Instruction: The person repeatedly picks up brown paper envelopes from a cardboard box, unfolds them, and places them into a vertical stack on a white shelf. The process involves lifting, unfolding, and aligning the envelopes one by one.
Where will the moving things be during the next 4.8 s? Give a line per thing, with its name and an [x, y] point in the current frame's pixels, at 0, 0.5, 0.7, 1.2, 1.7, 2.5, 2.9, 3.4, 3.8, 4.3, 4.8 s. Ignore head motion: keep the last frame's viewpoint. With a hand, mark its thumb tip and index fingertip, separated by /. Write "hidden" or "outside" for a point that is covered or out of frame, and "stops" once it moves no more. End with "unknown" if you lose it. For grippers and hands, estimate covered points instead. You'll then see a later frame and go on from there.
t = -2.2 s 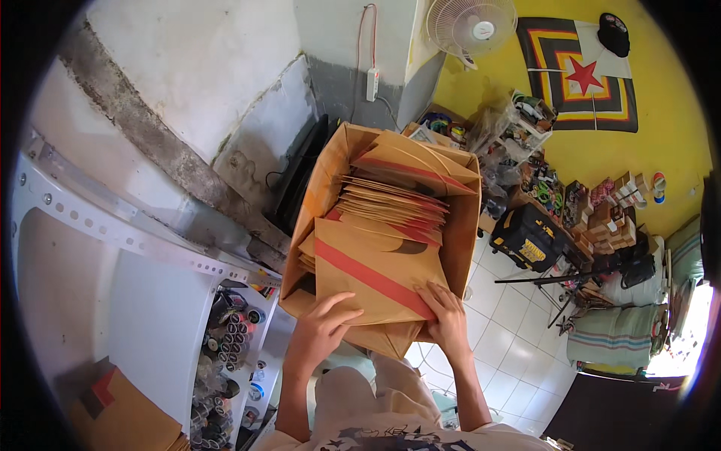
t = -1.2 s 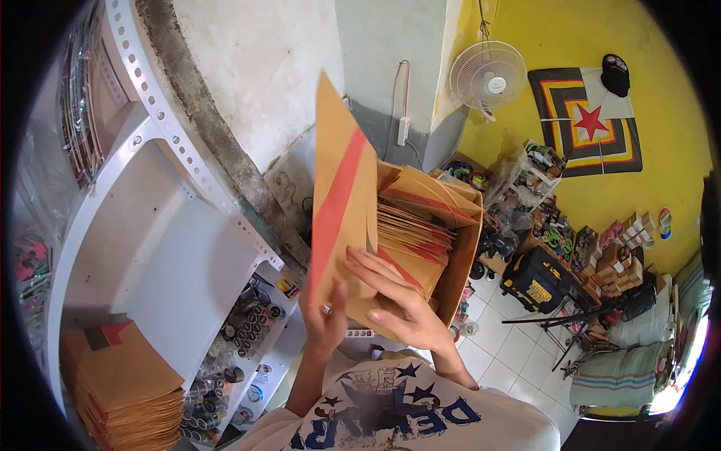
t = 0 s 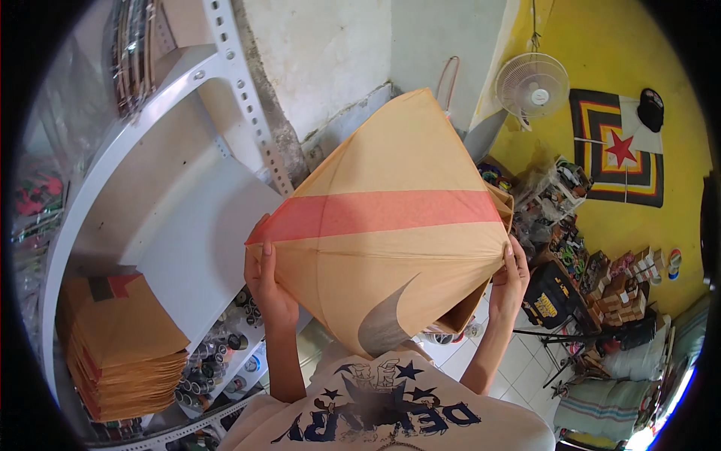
brown paper kite with red stripe and dark crescent: [377, 225] [265, 273] [217, 299] [148, 352] [126, 353] [116, 334] [116, 338] [130, 323] [132, 330] [130, 328] [127, 334]
left hand: [265, 242]/[264, 219] [181, 314]/[176, 288] [161, 348]/[158, 329] [156, 401]/[144, 388] [162, 394]/[131, 389] [151, 385]/[132, 375] [150, 386]/[136, 377] [149, 398]/[134, 388] [133, 400]/[116, 386] [139, 408]/[123, 393] [137, 412]/[123, 396]
right hand: [508, 248]/[508, 237] [443, 240]/[446, 222] [398, 247]/[406, 223] [224, 401]/[194, 370] [208, 384]/[177, 372] [183, 353]/[154, 336] [185, 354]/[151, 337] [191, 355]/[153, 336] [185, 367]/[152, 345] [181, 367]/[143, 336] [172, 365]/[134, 334]

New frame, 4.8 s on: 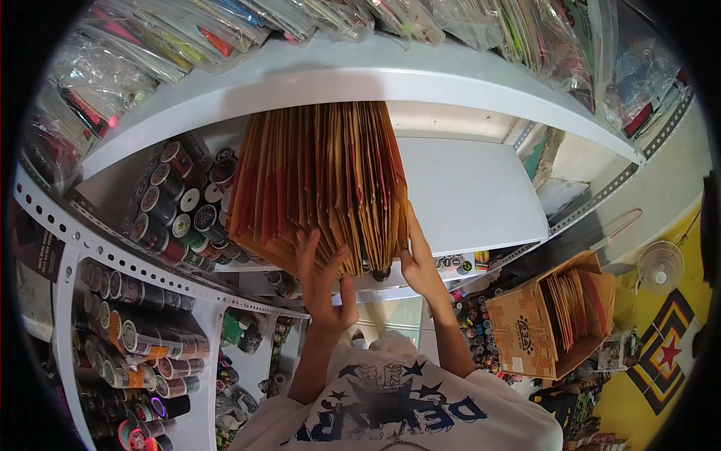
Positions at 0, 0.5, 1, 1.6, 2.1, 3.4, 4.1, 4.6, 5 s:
brown paper kite with red stripe and dark crescent: [400, 189] [408, 189] [363, 157] stops
brown paper kite with red stripe and dark crescent: hidden hidden hidden hidden [603, 310] [575, 302] [579, 308] [581, 319] [595, 323]
stack of brown paper kites: [320, 186] [323, 185] [298, 181] stops
left hand: [344, 277]/[338, 244] [335, 286]/[335, 256] [343, 292]/[347, 266] [424, 284]/[435, 273] [550, 312]/[563, 308] [549, 312]/[561, 306] [556, 327]/[564, 325] [555, 342]/[560, 342] [573, 336]/[583, 339]
right hand: [408, 258]/[405, 197] [412, 260]/[411, 197] [414, 262]/[419, 199] [490, 303]/[506, 253] [568, 366]/[596, 337] [553, 352]/[566, 334] [557, 358]/[565, 346] [556, 362]/[563, 356] [579, 358]/[587, 351]

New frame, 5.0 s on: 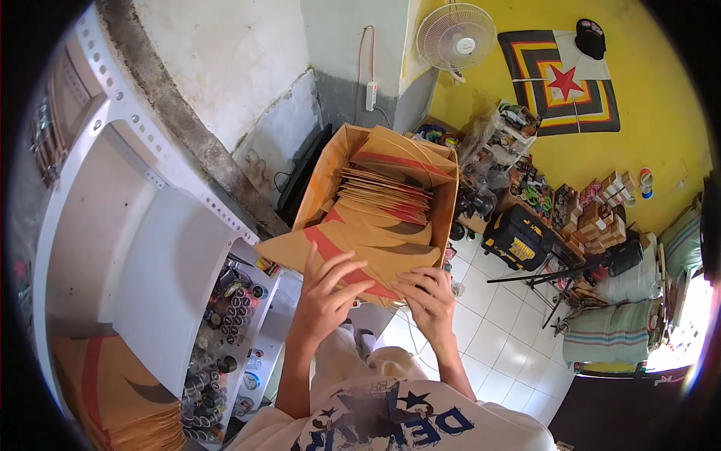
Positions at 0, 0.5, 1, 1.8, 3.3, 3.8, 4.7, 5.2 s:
brown paper kite with red stripe and dark crescent: [355, 257] [339, 237] [371, 204] [295, 254] [140, 404] [125, 389] [123, 376] [115, 375]
left hand: [354, 290]/[369, 281] [371, 322]/[292, 261] [265, 287]/[268, 260] [204, 334]/[192, 303] outside [163, 445]/[139, 441] [159, 433]/[135, 425] [172, 403]/[147, 388]
right hand: [400, 293]/[395, 282] [378, 304]/[367, 287] [451, 256]/[461, 230] [468, 218]/[453, 205] [218, 445]/[172, 428] [197, 426]/[170, 416] [165, 401]/[142, 392] [204, 374]/[182, 358]

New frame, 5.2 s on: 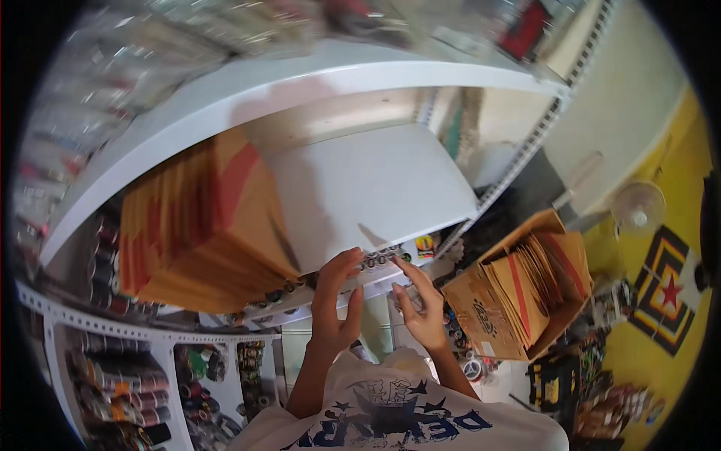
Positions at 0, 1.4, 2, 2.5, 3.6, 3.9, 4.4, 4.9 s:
brown paper kite with gray and red squares: hidden [518, 300] [525, 297] [563, 307] [616, 300] [604, 274] [579, 281] [519, 278]
left hand: [358, 288]/[356, 255] [497, 327]/[509, 318] [500, 325]/[517, 324] [530, 318]/[547, 314] [573, 337]/[582, 294] [547, 333]/[542, 285] [492, 270]/[483, 251] [412, 270]/[412, 255]
right hand: [398, 288]/[398, 261] [509, 346]/[515, 327] [512, 347]/[516, 337] [538, 344]/[545, 334] [594, 340]/[604, 332] [548, 333]/[560, 316] [585, 327]/[592, 315] [575, 299]/[574, 289]

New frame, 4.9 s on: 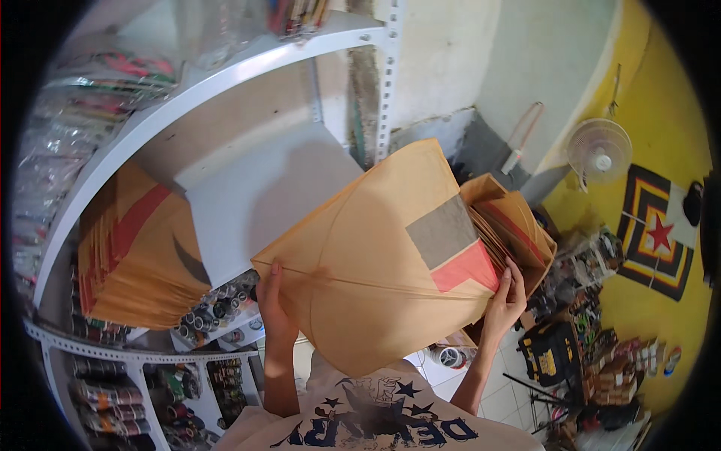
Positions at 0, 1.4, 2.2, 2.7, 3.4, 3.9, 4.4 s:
brown paper kite with gray and red squares: [377, 262] [201, 252] [177, 241] [180, 231] [179, 230] [169, 217] [169, 217]
left hand: [271, 269]/[279, 254] [166, 328]/[151, 308] [181, 318]/[147, 289] [176, 305]/[158, 280] [185, 309]/[170, 285] [250, 286]/[246, 259] [397, 283]/[410, 263]
right hand: [507, 271]/[507, 260] [240, 340]/[221, 306] [219, 318]/[202, 293] [211, 296]/[189, 266] [209, 286]/[196, 261] [294, 291]/[292, 261] [447, 304]/[462, 283]

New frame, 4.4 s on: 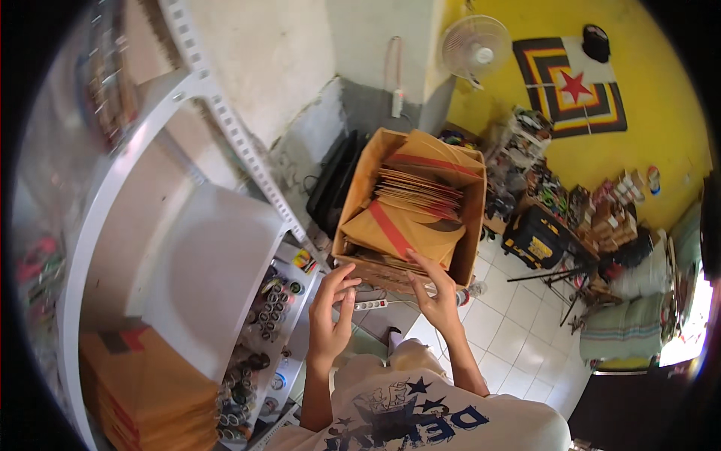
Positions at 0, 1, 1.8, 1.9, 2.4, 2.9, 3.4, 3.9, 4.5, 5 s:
brown paper kite with red stripe and dark crescent: [403, 235] [405, 234] [408, 236] [408, 237] [409, 241] [417, 242] [381, 177] [356, 242] [289, 305] [195, 371]
left hand: [351, 292]/[349, 267] [415, 270]/[416, 252] [422, 277]/[422, 264] [423, 280]/[423, 269] [421, 275]/[427, 269] [436, 275]/[446, 256] [393, 264]/[373, 239] [277, 306]/[258, 296] [225, 377]/[219, 366] [199, 433]/[200, 427]
right hand: [408, 277]/[409, 252] [443, 278]/[433, 257] [448, 282]/[437, 264] [447, 284]/[436, 265] [449, 283]/[438, 261] [459, 277]/[454, 248] [404, 287]/[399, 243] [475, 206]/[486, 185] [391, 217]/[386, 209] [268, 349]/[252, 339]

